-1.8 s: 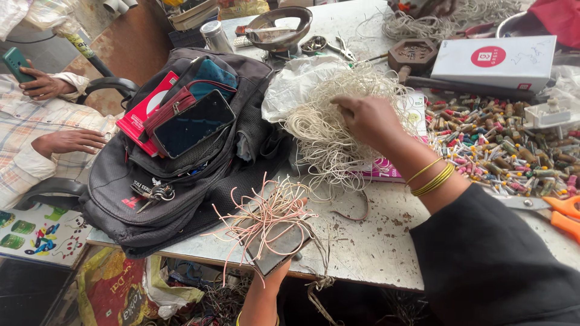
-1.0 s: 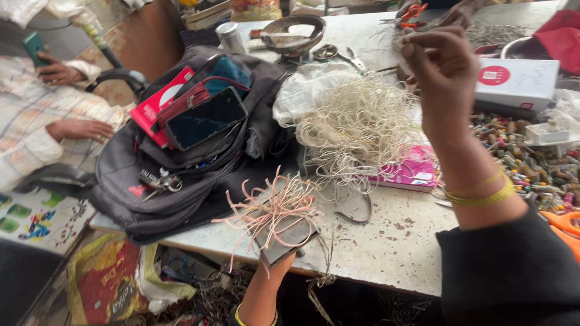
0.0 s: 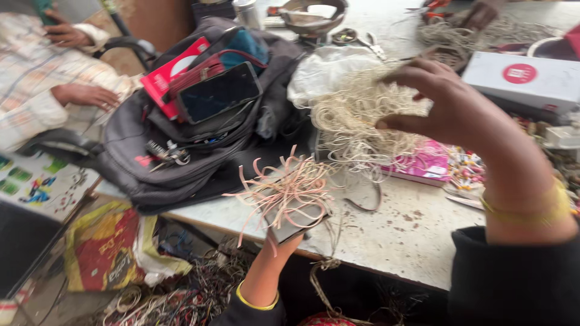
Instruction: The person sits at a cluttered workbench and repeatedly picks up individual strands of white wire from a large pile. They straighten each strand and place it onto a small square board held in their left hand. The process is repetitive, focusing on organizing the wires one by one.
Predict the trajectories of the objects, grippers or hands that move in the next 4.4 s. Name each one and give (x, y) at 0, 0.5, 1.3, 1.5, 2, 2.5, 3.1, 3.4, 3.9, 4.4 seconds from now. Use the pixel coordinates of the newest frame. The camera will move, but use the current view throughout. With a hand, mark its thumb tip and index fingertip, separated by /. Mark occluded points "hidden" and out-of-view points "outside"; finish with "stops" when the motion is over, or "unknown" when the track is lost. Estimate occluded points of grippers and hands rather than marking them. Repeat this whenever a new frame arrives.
small square board with pink and white wires: (290, 201) (287, 207) (279, 210) (283, 209) (292, 206) (290, 207) (292, 207) (289, 205) (295, 201) (294, 202)
left hand: (317, 203)/(317, 183) (295, 199)/(313, 186) (275, 190)/(307, 187) (278, 190)/(313, 187) (317, 205)/(321, 188) (318, 204)/(322, 187) (317, 205)/(322, 187) (316, 203)/(320, 186) (317, 211)/(324, 202) (324, 211)/(326, 199)
right hand: (380, 128)/(377, 81) (398, 105)/(398, 83) (387, 112)/(387, 107) (396, 89)/(401, 83) (408, 112)/(404, 106) (458, 55)/outside (423, 88)/(427, 79) (396, 106)/(405, 101) (395, 111)/(401, 101) (442, 70)/(441, 59)

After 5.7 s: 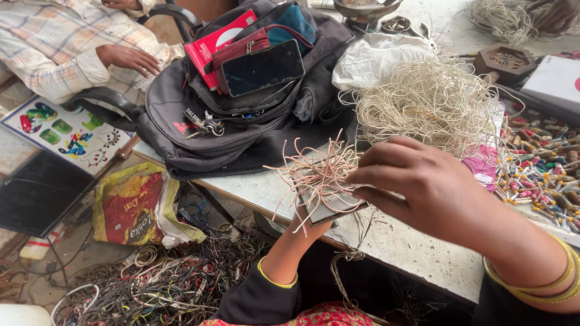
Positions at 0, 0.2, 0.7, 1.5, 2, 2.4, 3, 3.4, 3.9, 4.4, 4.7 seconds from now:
small square board with pink and white wires: (326, 185) (324, 178) (326, 182) (330, 182) (322, 184) (322, 186) (321, 187) (327, 182) (327, 182) (319, 188) (299, 190)
left hand: (349, 197)/(350, 184) (349, 195)/(354, 177) (351, 196)/(355, 186) (354, 196)/(358, 182) (346, 196)/(355, 181) (344, 195)/(357, 186) (342, 197)/(356, 187) (345, 196)/(351, 184) (340, 199)/(354, 190) (345, 198)/(349, 180) (308, 171)/(319, 154)
right hand: (357, 198)/(352, 182) (327, 230)/(309, 203) (337, 206)/(338, 193) (359, 150)/(350, 139) (432, 93)/(424, 85) (434, 118)/(433, 111) (469, 82)/(469, 76) (428, 130)/(428, 115) (425, 154)/(426, 140) (407, 150)/(407, 141) (394, 208)/(407, 201)

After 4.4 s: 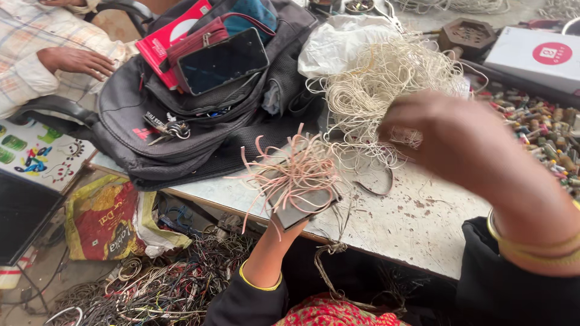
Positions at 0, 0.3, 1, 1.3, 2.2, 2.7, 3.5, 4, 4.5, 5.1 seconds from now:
small square board with pink and white wires: (297, 184) (276, 188) (289, 183) (295, 179) (305, 177) (307, 169) (287, 185) (289, 185) (293, 184) (293, 179)
looped white wire strand: hidden hidden hidden hidden (260, 304) (260, 304) (311, 277) hidden hidden hidden
left hand: (324, 191)/(326, 173) (283, 168)/(294, 149) (285, 167)/(309, 156) (294, 168)/(314, 152) (325, 191)/(325, 173) (325, 185)/(324, 165) (312, 184)/(317, 165) (309, 182)/(318, 164) (304, 177)/(317, 160) (317, 176)/(324, 153)
right hand: (378, 139)/(378, 130) (373, 197)/(386, 188) (368, 176)/(365, 164) (352, 187)/(353, 179) (328, 230)/(303, 210) (396, 174)/(391, 167) (353, 307)/(368, 286) (381, 192)/(383, 182) (366, 243)/(371, 228) (430, 102)/(425, 89)

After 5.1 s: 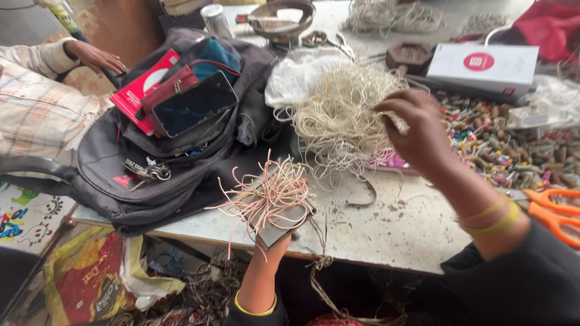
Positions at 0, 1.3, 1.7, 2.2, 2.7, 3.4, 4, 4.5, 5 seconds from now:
knotted twisted beige cord: (323, 263) (323, 263) (323, 263) (323, 263) (323, 263) (323, 263) (327, 270) (345, 245) (345, 245)
short yellowish wire strand: hidden (268, 233) (265, 249) (260, 233) hidden hidden hidden hidden hidden
left hand: (295, 197)/(299, 175) (307, 212)/(302, 194) (313, 210)/(310, 189) (310, 210)/(310, 191) (290, 194)/(299, 176) (308, 206)/(310, 188) (307, 207)/(312, 192) (290, 211)/(297, 198) (275, 198)/(289, 185)
right hand: (382, 120)/(375, 110) (291, 238)/(286, 231) (295, 252)/(285, 238) (301, 253)/(279, 241) (288, 264)/(280, 250) (302, 323)/(299, 314) (321, 319)/(321, 313) (371, 158)/(371, 127) (346, 148)/(357, 148)

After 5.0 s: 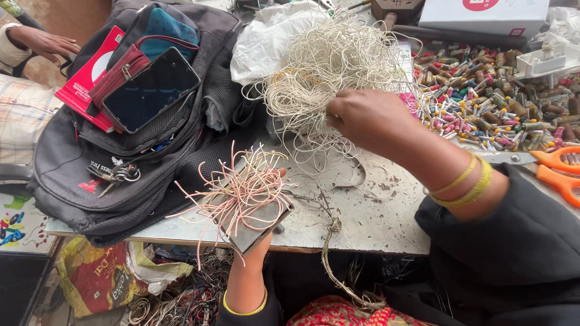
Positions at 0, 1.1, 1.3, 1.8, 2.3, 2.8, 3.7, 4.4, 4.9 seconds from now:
small square board with pink and white wires: (247, 203) (247, 202) (249, 200) (260, 190) (260, 189) (262, 191) (266, 209) (262, 211) (260, 209)
white wire strand: hidden outside (392, 17) (249, 226) (250, 228) hidden hidden hidden hidden
curved white wire strand: hidden hidden hidden hidden hidden hidden (334, 115) (320, 169) (318, 212)
left hand: (251, 190)/(266, 172) (268, 189)/(272, 172) (275, 189)/(276, 173) (288, 199)/(287, 189) (284, 210)/(278, 192) (281, 209)/(285, 192) (244, 192)/(267, 172) (241, 195)/(264, 173) (255, 200)/(273, 173)
right hand: (323, 123)/(336, 121) outside outside/(398, 1) (275, 244)/(255, 235) (266, 242)/(252, 233) (305, 152)/(297, 144) (345, 89)/(315, 102) (336, 159)/(308, 153) (331, 206)/(309, 214)

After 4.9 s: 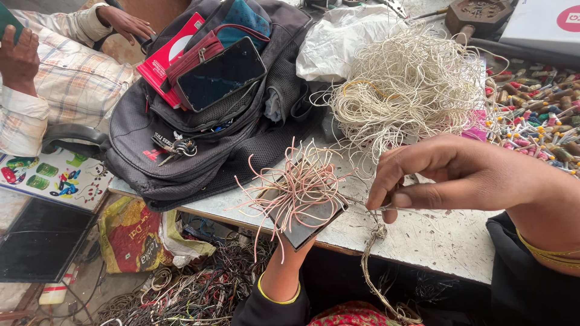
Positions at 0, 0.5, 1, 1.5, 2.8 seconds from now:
small square board with pink and white wires: (301, 201) (301, 198) (301, 200) (303, 196) (301, 220)
curved white wire strand: (385, 208) (375, 199) (360, 185) (400, 183) (366, 206)
right hand: (401, 204)/(375, 208) (395, 204)/(375, 199) (388, 200)/(368, 207) (395, 190)/(377, 185) (381, 202)/(374, 199)

